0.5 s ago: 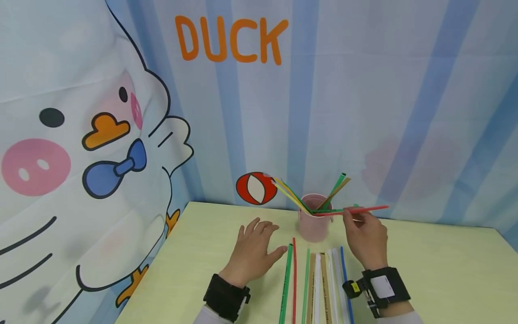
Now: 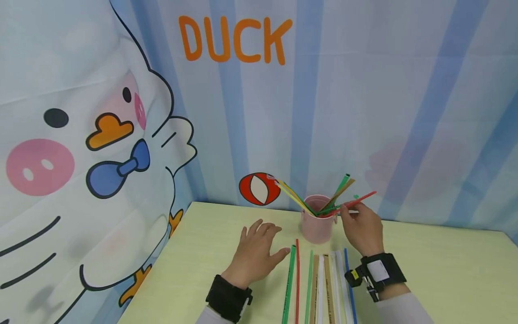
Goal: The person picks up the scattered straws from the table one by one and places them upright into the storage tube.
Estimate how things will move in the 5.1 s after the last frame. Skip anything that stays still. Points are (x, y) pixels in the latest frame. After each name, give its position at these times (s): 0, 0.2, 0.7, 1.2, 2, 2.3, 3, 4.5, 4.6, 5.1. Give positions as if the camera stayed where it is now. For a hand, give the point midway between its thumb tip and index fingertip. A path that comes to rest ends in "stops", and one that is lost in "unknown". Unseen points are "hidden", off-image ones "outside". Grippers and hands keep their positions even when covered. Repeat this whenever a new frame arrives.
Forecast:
thick green straw: (289, 286) (289, 286) (289, 286) (289, 286) (289, 286) (289, 286) (276, 284) (298, 204) (299, 204) (304, 209)
left hand: (283, 234) (282, 234) (283, 233) (283, 228) (286, 240) (286, 256) (274, 270) (298, 202) (301, 204) (305, 213)
right hand: (337, 203) (334, 204) (338, 210) (356, 218) (355, 241) stops

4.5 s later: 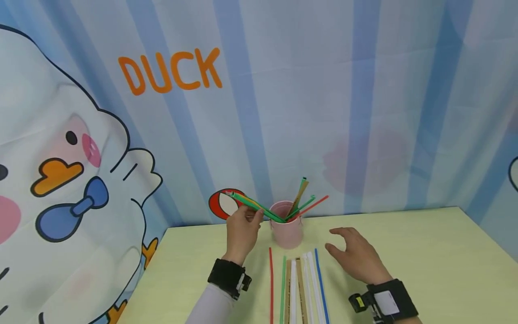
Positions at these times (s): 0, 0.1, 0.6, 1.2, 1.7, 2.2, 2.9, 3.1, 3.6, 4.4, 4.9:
blue straw: (322, 288) (322, 288) (322, 288) (322, 288) (322, 288) (322, 288) (324, 288) (326, 287) (337, 275) (336, 224) (320, 200)
left hand: (262, 207) (265, 209) (272, 217) (258, 223) (246, 235) unknown
right hand: (322, 231) (322, 232) (322, 232) (319, 233) (316, 239) (316, 256) (319, 275) (319, 275) (328, 262) (327, 214) (313, 195)

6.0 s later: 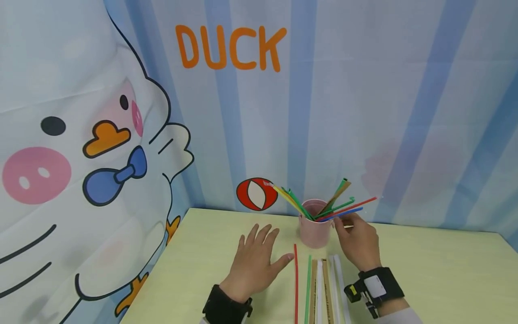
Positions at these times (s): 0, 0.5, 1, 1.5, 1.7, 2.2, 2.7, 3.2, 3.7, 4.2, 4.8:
red straw: (296, 286) (296, 286) (296, 286) (296, 286) (296, 286) (296, 286) (294, 287) (293, 283) (293, 234) (289, 194) (301, 209)
left hand: (283, 237) (284, 236) (285, 234) (287, 238) (287, 239) (294, 265) (289, 281) (289, 278) (293, 237) (292, 196) (300, 210)
right hand: (331, 214) (339, 217) (348, 229) (346, 239) (345, 240) (344, 241) (345, 242) (348, 240) (353, 237) stops

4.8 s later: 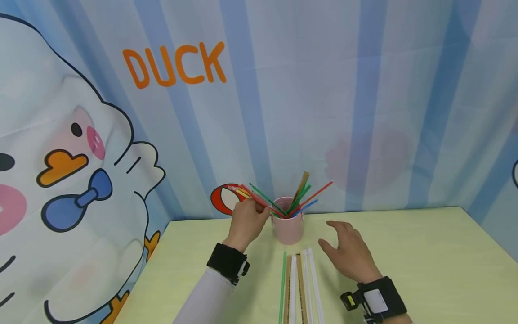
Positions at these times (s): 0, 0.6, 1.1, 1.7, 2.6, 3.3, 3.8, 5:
white paper-wrapped straw: (316, 287) (316, 287) (316, 287) (316, 287) (320, 287) (333, 260) (316, 213) (307, 203)
left hand: (268, 208) (277, 213) (265, 221) (257, 229) (261, 233) unknown

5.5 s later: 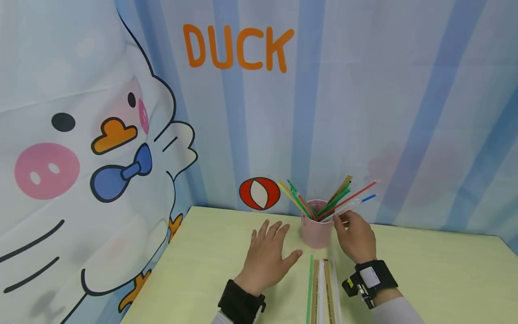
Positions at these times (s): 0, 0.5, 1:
right hand: (330, 214) (340, 214) (348, 231)

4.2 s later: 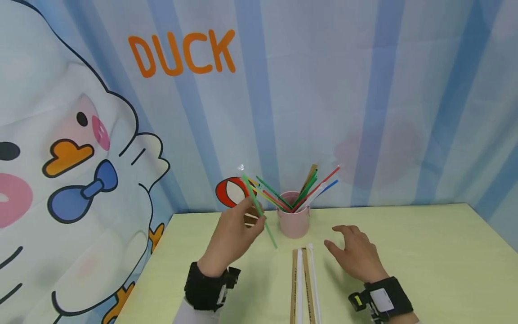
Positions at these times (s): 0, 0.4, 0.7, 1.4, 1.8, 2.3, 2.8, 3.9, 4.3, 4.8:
light green straw: (259, 211) (263, 190) (261, 186) (269, 199) (270, 201) (268, 196) stops
left hand: (264, 213) (270, 190) (267, 186) (274, 201) (278, 208) (275, 214) (271, 228) stops

